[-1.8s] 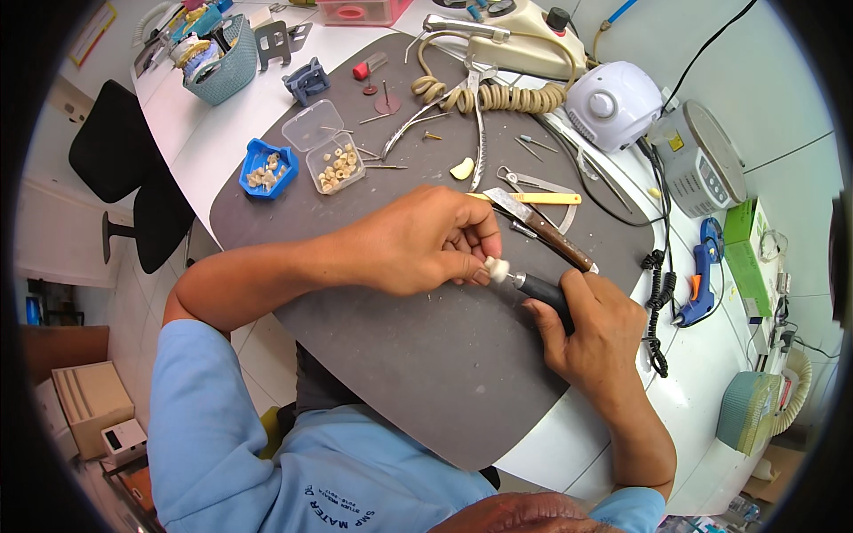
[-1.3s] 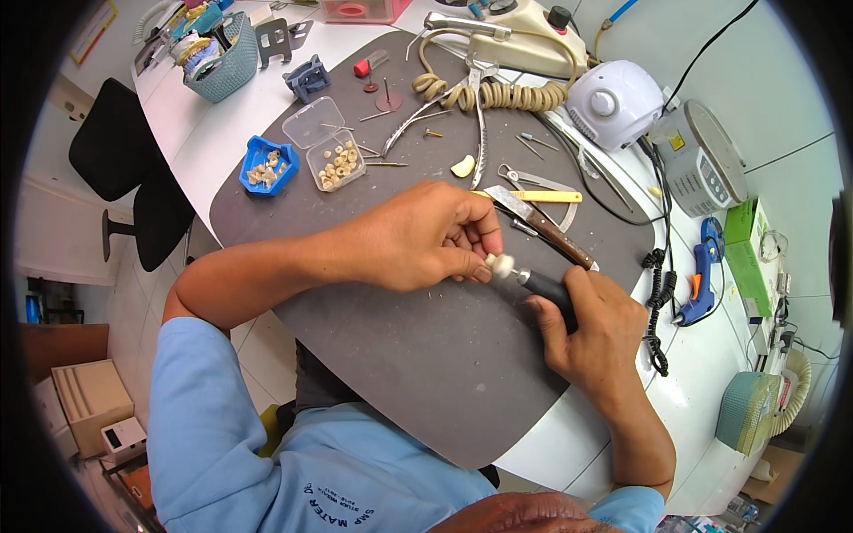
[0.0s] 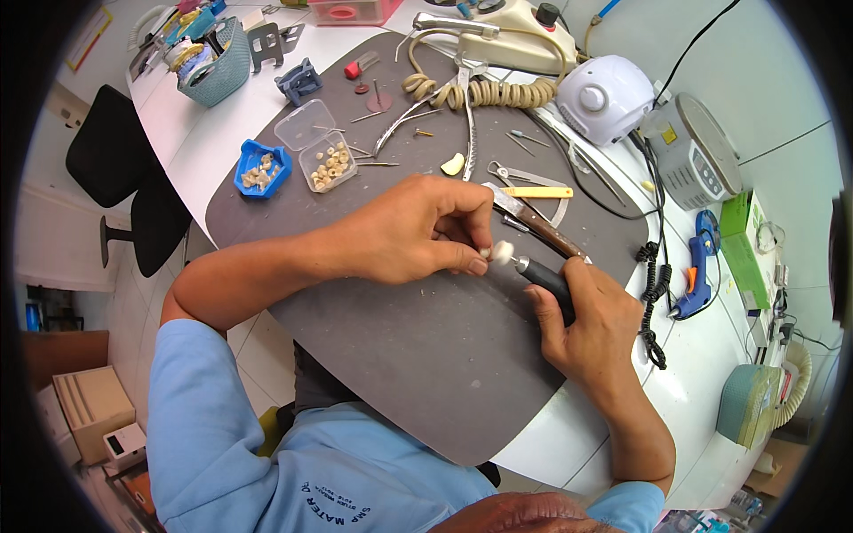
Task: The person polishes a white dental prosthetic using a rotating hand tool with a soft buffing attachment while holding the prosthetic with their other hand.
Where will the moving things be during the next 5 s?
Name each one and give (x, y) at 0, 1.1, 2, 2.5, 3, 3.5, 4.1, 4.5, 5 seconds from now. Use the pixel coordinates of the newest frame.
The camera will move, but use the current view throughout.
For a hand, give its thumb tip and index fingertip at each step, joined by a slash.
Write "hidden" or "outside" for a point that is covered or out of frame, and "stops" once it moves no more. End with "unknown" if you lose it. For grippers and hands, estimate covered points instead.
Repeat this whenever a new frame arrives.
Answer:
left hand: (481, 273)/(479, 251) (482, 277)/(505, 216) (481, 276)/(502, 212) (481, 276)/(504, 212) (478, 274)/(502, 210) (481, 274)/(502, 204) stops

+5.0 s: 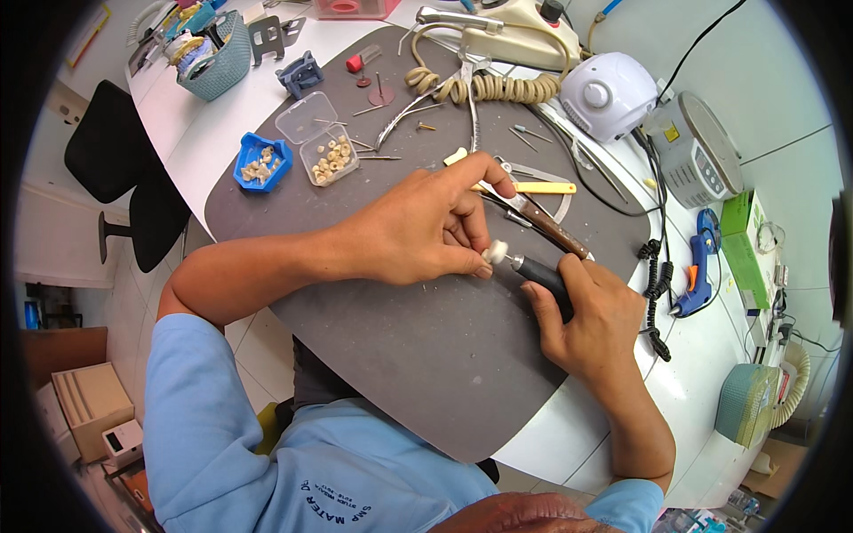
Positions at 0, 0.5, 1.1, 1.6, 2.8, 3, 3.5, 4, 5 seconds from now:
left hand: (482, 269)/(505, 198) (482, 270)/(506, 196) (479, 269)/(504, 197) (480, 267)/(503, 197) (489, 259)/(489, 237) (488, 265)/(491, 238) (491, 268)/(492, 239) (490, 268)/(491, 243) (487, 267)/(485, 250)

